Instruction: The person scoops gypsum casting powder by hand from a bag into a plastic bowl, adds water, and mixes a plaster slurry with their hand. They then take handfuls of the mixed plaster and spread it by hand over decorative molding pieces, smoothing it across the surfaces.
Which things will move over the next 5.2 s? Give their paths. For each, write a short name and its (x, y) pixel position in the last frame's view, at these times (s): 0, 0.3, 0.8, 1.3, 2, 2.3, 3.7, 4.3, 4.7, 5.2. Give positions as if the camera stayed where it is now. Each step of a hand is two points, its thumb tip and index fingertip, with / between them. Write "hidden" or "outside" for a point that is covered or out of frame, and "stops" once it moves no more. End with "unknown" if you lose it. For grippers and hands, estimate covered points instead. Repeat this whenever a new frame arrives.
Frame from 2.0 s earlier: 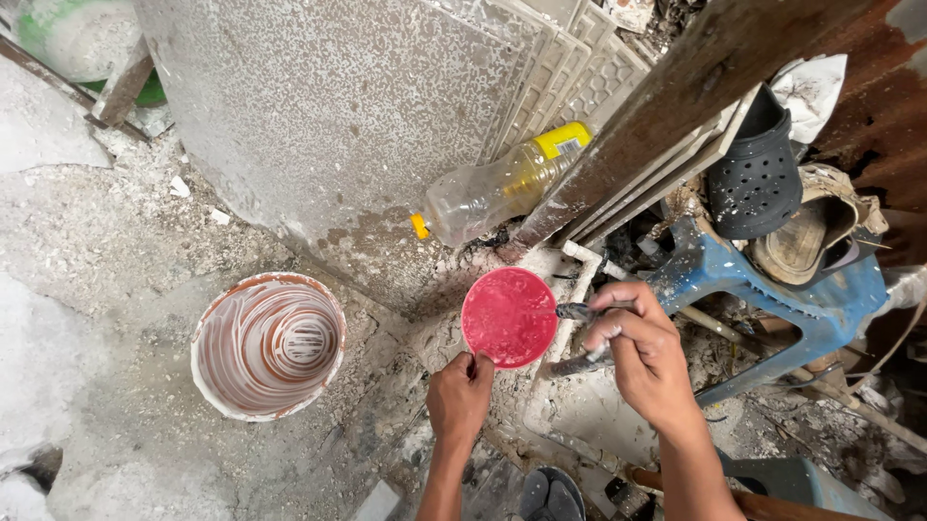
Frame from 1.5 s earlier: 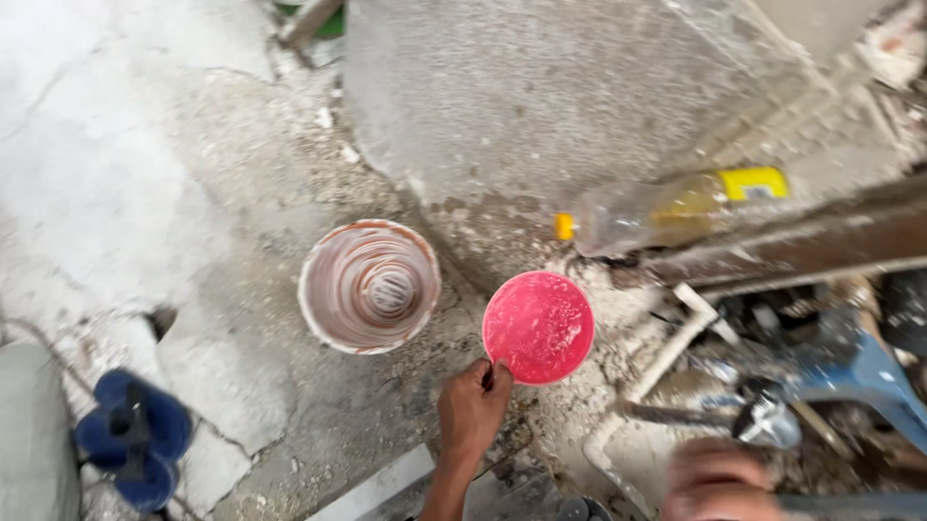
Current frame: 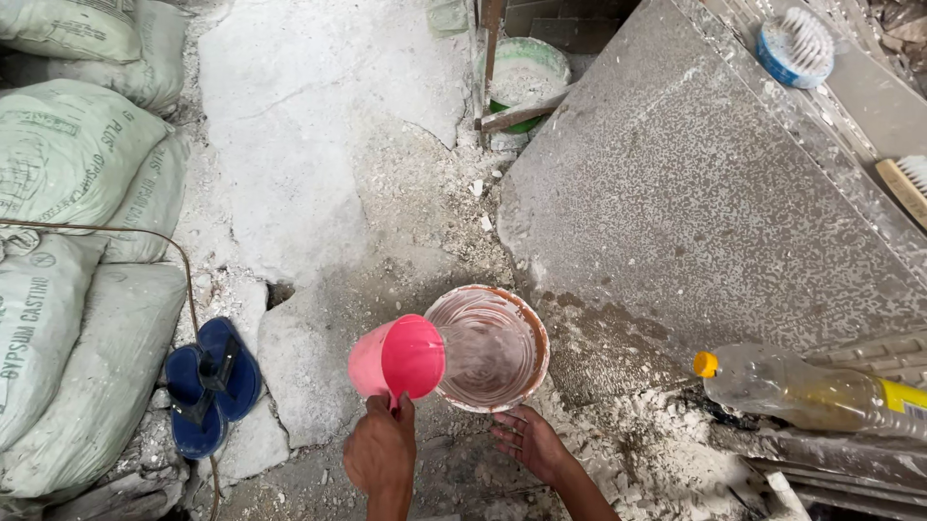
pink plastic water dipper: (397, 359) (398, 345) (440, 343) (584, 246) outside outside outside hidden hidden hidden
plaster-coated orange plastic bowl: (485, 347) (485, 347) (485, 347) (485, 347) (485, 347) (485, 347) (292, 242) outside outside outside
left hand: (405, 399)/(388, 408) (409, 386)/(395, 393) (450, 387)/(435, 378) (568, 322)/(567, 303) (725, 275)/(776, 253) (421, 358)/(415, 390) (170, 301)/(155, 369) outside outside outside
right hand: (513, 400)/(496, 402) (520, 404)/(507, 405) (572, 432)/(570, 415) (639, 495)/(633, 471) (590, 492)/(579, 474) (552, 364)/(562, 342) (436, 131)/(448, 166) outside outside outside

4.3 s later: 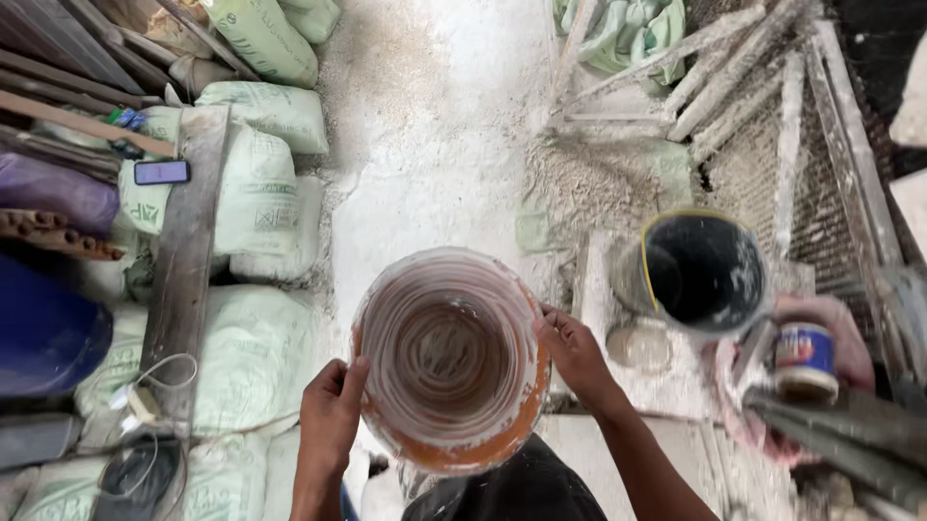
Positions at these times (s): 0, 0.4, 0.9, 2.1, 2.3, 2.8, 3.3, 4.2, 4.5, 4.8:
plaster-coated orange plastic bowl: (450, 360) (467, 151) outside outside outside outside outside outside outside outside
left hand: (359, 363)/(355, 399) (394, 127)/(385, 155) outside outside outside outside outside outside outside outside
right hand: (539, 325)/(529, 319) (551, 135)/(545, 149) outside outside outside outside outside outside outside outside

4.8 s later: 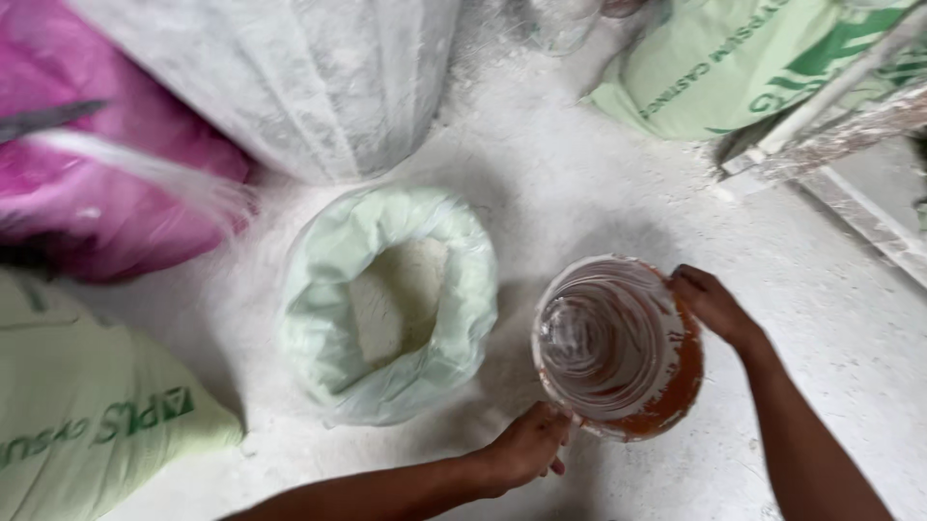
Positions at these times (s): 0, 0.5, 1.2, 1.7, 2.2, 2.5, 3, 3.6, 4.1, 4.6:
plaster-coated orange plastic bowl: (617, 347) (637, 349) stops
small open green gypsum bag with rolled rim: (391, 304) (404, 311) (462, 342) (452, 366) (479, 378) (484, 384) (505, 391) (483, 384) (465, 384) (457, 374)
left hand: (575, 416)/(562, 418) (363, 269)/(321, 274) (402, 301)/(376, 295) (416, 357)/(397, 332) (419, 329)/(390, 319) (416, 353)/(380, 292) (453, 327)/(424, 245) (430, 341)/(421, 343) (413, 338)/(408, 332) (417, 331)/(419, 308)
right hand: (656, 272)/(655, 285) (461, 287)/(504, 257) (413, 417)/(410, 380) (432, 283)/(446, 267) (416, 405)/(416, 384) (456, 392)/(451, 362) (634, 316)/(626, 307) (457, 354)/(446, 323) (426, 354)/(420, 334) (413, 351)/(410, 331)

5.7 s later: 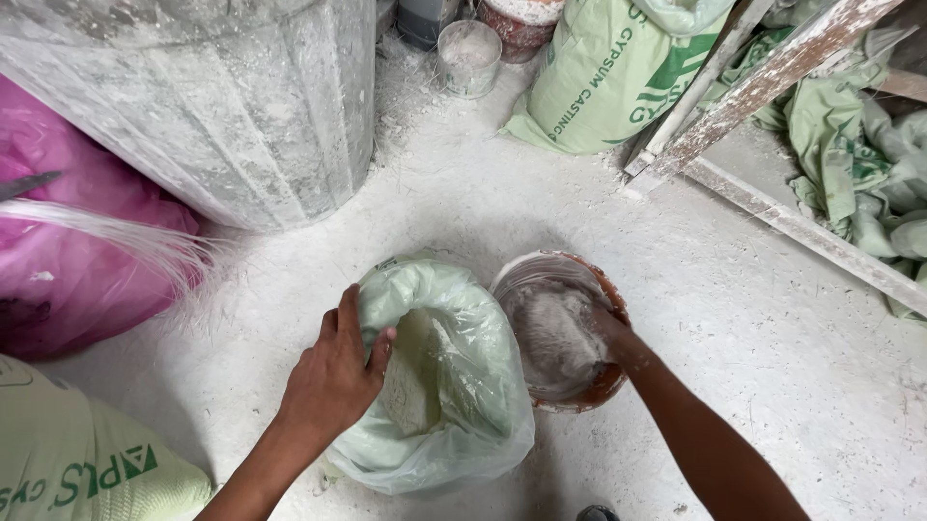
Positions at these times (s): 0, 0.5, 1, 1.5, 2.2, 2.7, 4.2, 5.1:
left hand: (389, 330)/(346, 285) (399, 329)/(393, 325) (379, 325)/(385, 329) (378, 322)/(372, 313) (382, 336)/(372, 291) (383, 329)/(361, 331) (363, 303)/(358, 304) (378, 319)/(351, 278)
right hand: (563, 315)/(553, 313) (409, 360)/(399, 355) (389, 360)/(386, 350) (395, 415)/(382, 406) (561, 317)/(553, 305) (452, 385)/(437, 364) (375, 418)/(368, 402) (566, 303)/(565, 291)

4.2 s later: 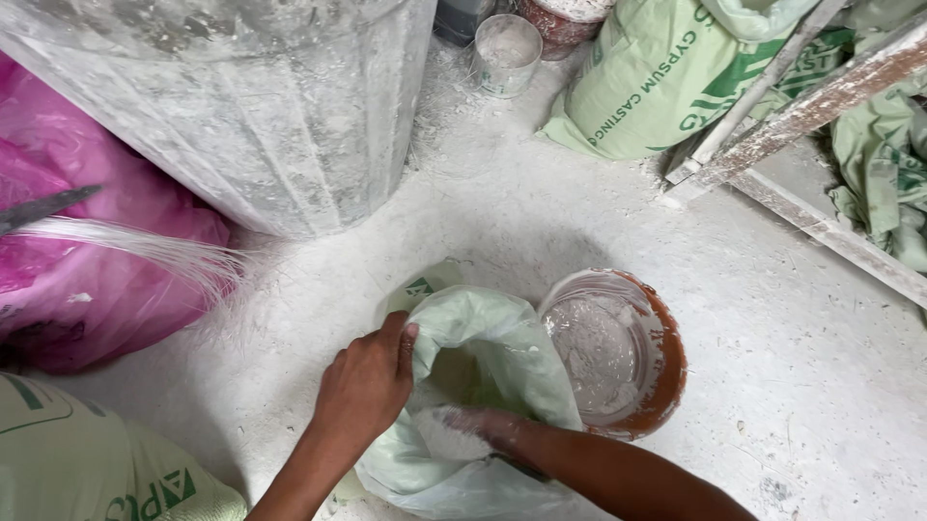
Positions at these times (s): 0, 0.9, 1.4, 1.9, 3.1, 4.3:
plaster-coated orange plastic bowl: (611, 353) (611, 353) (611, 353) (611, 353) (611, 353) (607, 377)
small open green gypsum bag with rolled rim: (469, 398) (540, 436) (534, 460) (497, 450) (526, 456) (824, 127)
left hand: (414, 328)/(405, 327) (428, 345)/(398, 299) (454, 376)/(438, 331) (418, 354)/(404, 318) (462, 401)/(455, 377) (568, 422)/(557, 416)
right hand: (413, 439)/(402, 419) (604, 318)/(600, 303) (407, 382)/(400, 375) (405, 432)/(398, 426) (584, 341)/(586, 325) (667, 318)/(663, 310)

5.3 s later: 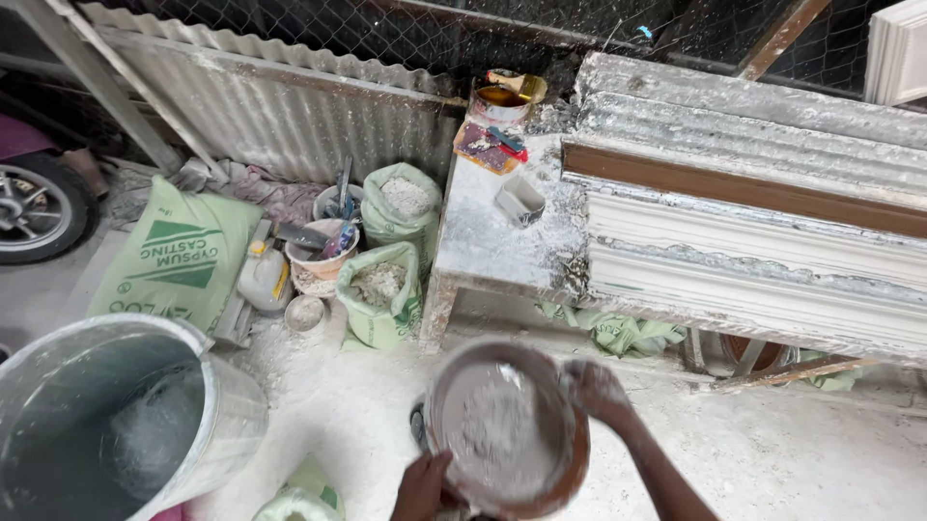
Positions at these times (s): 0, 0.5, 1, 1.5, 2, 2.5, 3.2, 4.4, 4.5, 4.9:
plaster-coated orange plastic bowl: (505, 430) (487, 251) (469, 250) (461, 255) (469, 237) (472, 236) (456, 234) stops
left hand: (445, 446)/(452, 457) (440, 269)/(449, 285) (462, 286)/(472, 297) (451, 272)/(463, 292) (424, 253)/(395, 268) (432, 270)/(408, 282) (424, 235)/(393, 242) (431, 232)/(399, 236) (430, 233)/(399, 239) (426, 240)/(393, 250)
right hand: (565, 377)/(568, 365) (533, 198)/(533, 195) (474, 179)/(463, 178) (469, 189)/(474, 182) (470, 256)/(448, 250) (488, 220)/(473, 215) (472, 218)/(461, 217) stops

